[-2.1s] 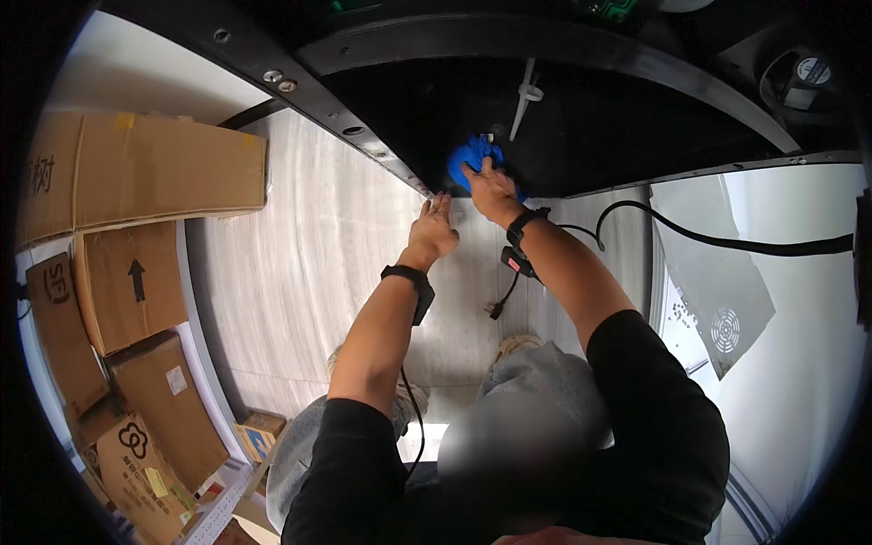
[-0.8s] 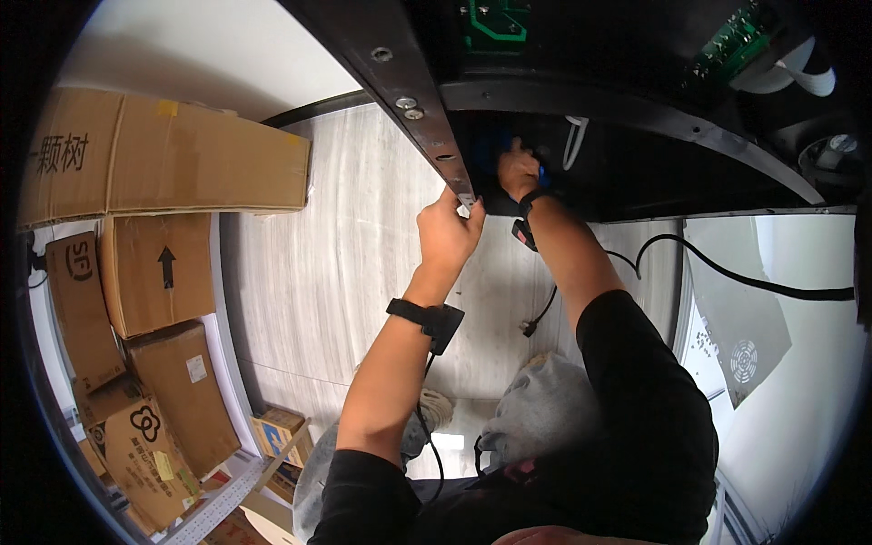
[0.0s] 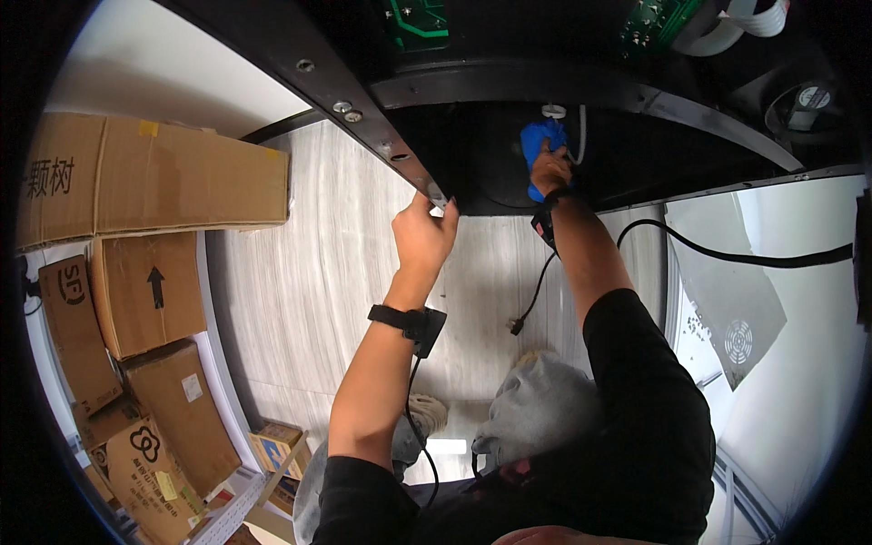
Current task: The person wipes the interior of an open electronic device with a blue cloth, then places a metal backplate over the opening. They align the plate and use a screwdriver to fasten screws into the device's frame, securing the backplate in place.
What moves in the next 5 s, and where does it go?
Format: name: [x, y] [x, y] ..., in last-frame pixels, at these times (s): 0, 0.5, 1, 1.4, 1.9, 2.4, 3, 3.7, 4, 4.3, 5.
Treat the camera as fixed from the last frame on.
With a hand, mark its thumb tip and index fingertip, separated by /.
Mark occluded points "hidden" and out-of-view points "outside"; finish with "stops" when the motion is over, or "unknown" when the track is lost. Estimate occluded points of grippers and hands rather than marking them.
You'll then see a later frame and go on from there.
blue cloth: [541, 140] [490, 155] [480, 202] [549, 208] [546, 186] [552, 188] [550, 196] [545, 182] [557, 173] [534, 196] [480, 194]
left hand: [454, 201]/[435, 198] [449, 200]/[432, 196] [446, 193]/[429, 190] [445, 192]/[429, 185] [475, 241]/[474, 221] [460, 233]/[460, 210] [462, 232]/[461, 211] [459, 235]/[458, 217] [468, 236]/[466, 220] [460, 240]/[459, 226] [454, 232]/[459, 215]
right hand: [540, 165]/[545, 137] [485, 176]/[475, 161] [481, 234]/[466, 207] [552, 233]/[552, 203] [543, 217]/[558, 187] [549, 204]/[568, 174] [554, 208]/[565, 194] [551, 189]/[554, 191] [564, 177]/[570, 169] [542, 210]/[548, 184] [489, 206]/[486, 192]

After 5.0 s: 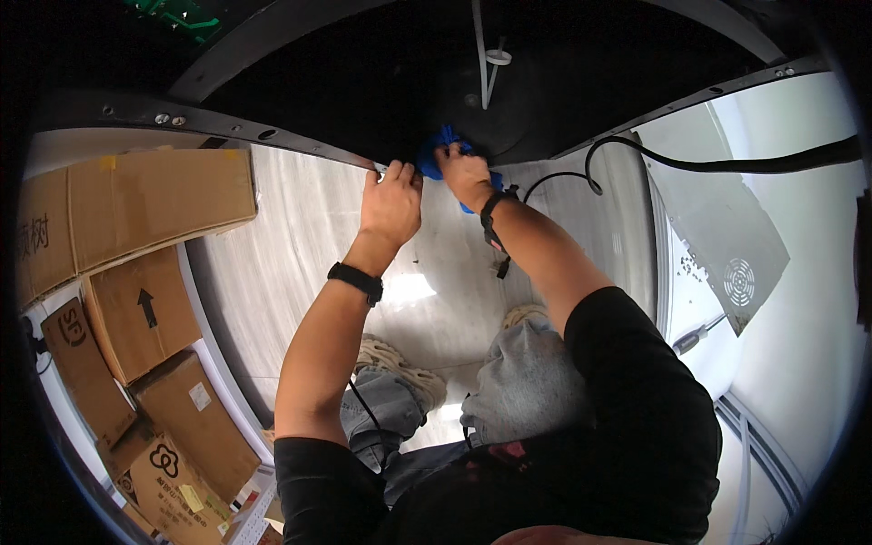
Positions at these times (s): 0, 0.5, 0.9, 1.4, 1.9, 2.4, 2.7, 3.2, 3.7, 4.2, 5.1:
blue cloth: [440, 153] [499, 145] [460, 154] [440, 150] [470, 150] [618, 224] [623, 175] [608, 179] [608, 181] [607, 183] [655, 274]
black power cord: [590, 155] [590, 155] [590, 155] [590, 155] [590, 155] [590, 155] [584, 143] [583, 149] [576, 149] [578, 145] [555, 174]
left hand: [410, 195]/[412, 177] [410, 194]/[412, 178] [404, 196]/[411, 185] [403, 202]/[414, 188] [412, 196]/[420, 178] [535, 156]/[534, 139] [567, 139]/[560, 125] [572, 134]/[560, 136] [576, 136]/[564, 138] [571, 130]/[572, 133] [592, 268]/[589, 265]
right hand: [452, 163]/[446, 149] [513, 155]/[506, 141] [473, 166]/[464, 154] [432, 163]/[428, 152] [484, 173]/[477, 151] [598, 241]/[637, 203] [614, 171]/[648, 156] [600, 174]/[631, 156] unknown

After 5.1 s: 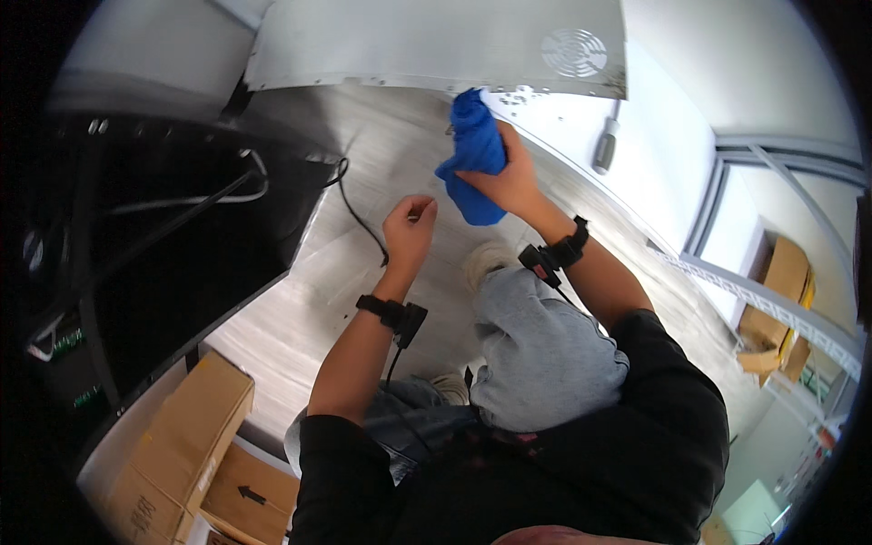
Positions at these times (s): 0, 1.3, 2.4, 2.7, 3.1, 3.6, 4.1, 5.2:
blue cloth: [474, 153] [687, 178] [293, 157] [315, 161] [330, 162] [353, 168] [339, 189] [324, 188]
black power cord: [335, 166] [335, 166] [236, 197] [243, 201] [251, 207] [257, 269] [268, 303] [319, 197]
left hand: [433, 203]/[432, 202] [609, 155]/[615, 153] [249, 174]/[267, 150] [257, 169]/[276, 154] [268, 169]/[280, 155] [320, 223]/[311, 200] [307, 262]/[304, 252] [308, 304]/[302, 288]
right hand: [462, 170]/[485, 121] [679, 171]/[702, 171] [326, 165]/[274, 156] [345, 168]/[300, 160] [356, 168]/[318, 163] [366, 168]/[342, 169] [354, 192]/[333, 184] [342, 193]/[322, 174]

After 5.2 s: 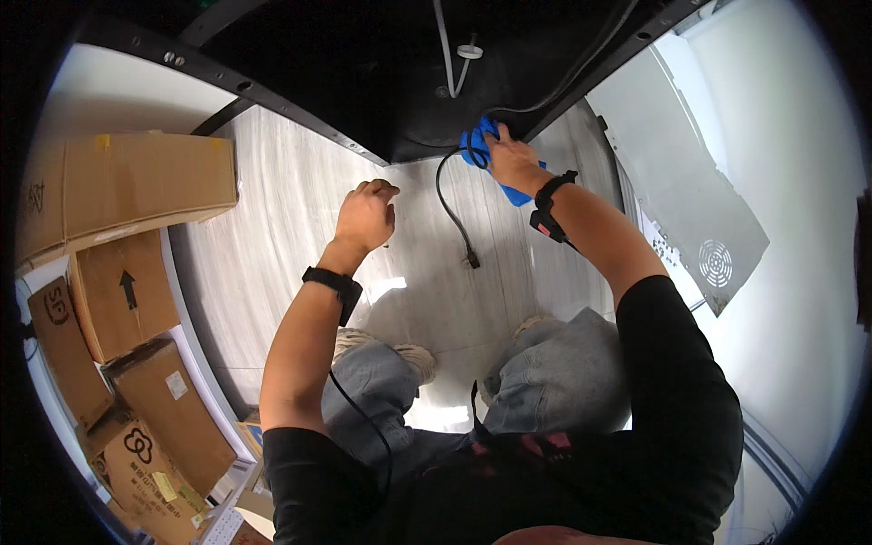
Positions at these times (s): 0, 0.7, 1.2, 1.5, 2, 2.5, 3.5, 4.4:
blue cloth: [482, 144] [490, 144] [432, 168] [413, 161] [481, 150] [433, 158] [416, 117] [421, 119]
left hand: [387, 208]/[396, 191] [413, 204]/[401, 170] [413, 200]/[399, 169] [410, 203]/[393, 168] [414, 197]/[404, 165] stops
right hand: [492, 164]/[492, 135] [479, 153]/[492, 150] [440, 172]/[436, 149] [414, 163]/[414, 137] [489, 158]/[480, 134] [448, 160]/[439, 144] [422, 122]/[411, 113] [433, 130]/[421, 116]

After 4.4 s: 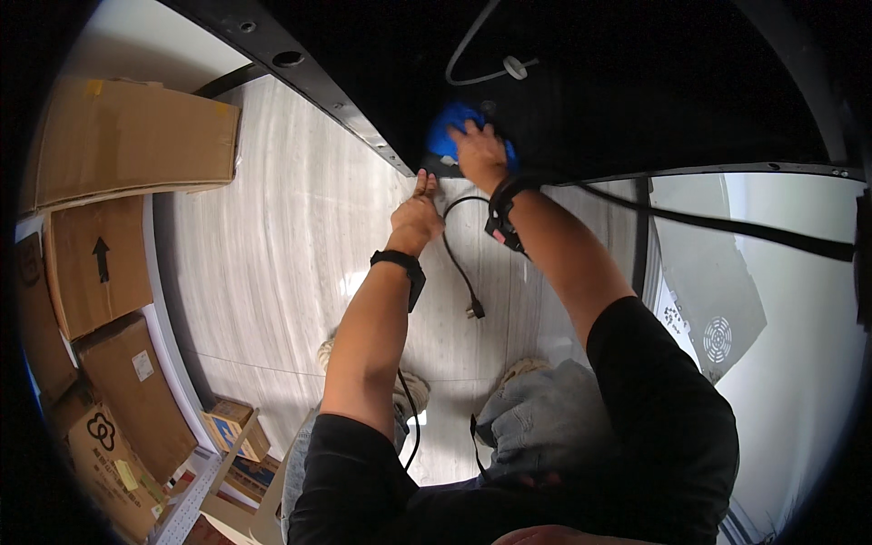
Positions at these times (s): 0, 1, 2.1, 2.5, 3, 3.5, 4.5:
blue cloth: [456, 131] [488, 150] [457, 154] [499, 157] [531, 198] [796, 226] [734, 92]
left hand: [431, 218]/[431, 175] [423, 217]/[428, 176] [417, 212]/[426, 175] [415, 213]/[426, 173] [446, 215]/[450, 183] [729, 73]/[771, 38] [606, 79]/outside
right hand: [467, 145]/[457, 127] [508, 168]/[494, 145] [467, 173]/[459, 150] [509, 181]/[504, 157] [545, 223]/[543, 186] [766, 244]/[810, 215] [687, 159]/[789, 99]

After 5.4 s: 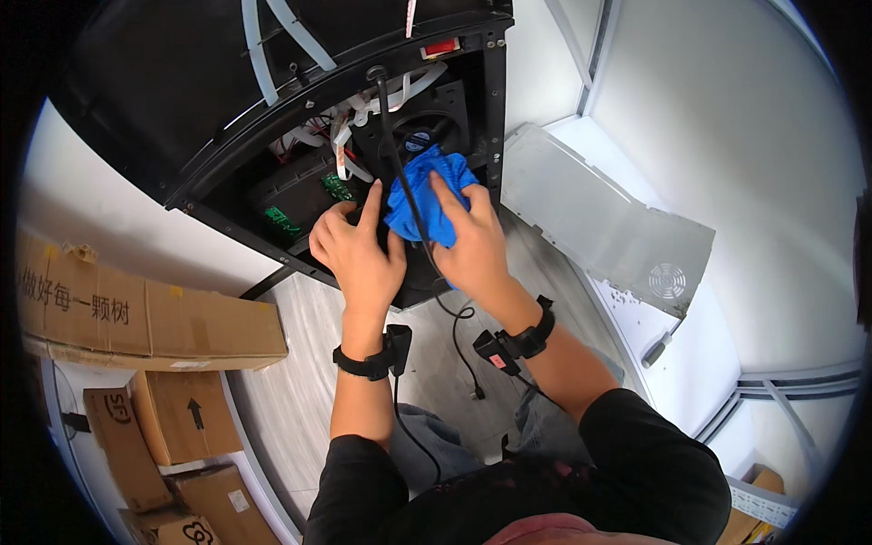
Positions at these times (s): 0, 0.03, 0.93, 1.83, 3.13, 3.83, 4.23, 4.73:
blue cloth: [426, 195] [423, 195] [462, 187] [470, 195] [395, 225] [384, 230] [370, 236] [367, 238]
left hand: [388, 231]/[378, 186] [387, 231]/[378, 187] [385, 229]/[377, 189] [386, 229]/[371, 189] [334, 264]/[332, 223] [332, 271]/[330, 224] [336, 274]/[332, 223] [334, 278]/[329, 224]
right hand: [443, 232]/[438, 174] [438, 235]/[430, 177] [473, 227]/[480, 155] [480, 223]/[481, 156] [415, 253]/[407, 195] [402, 262]/[395, 197] [391, 265]/[382, 203] [392, 266]/[378, 205]

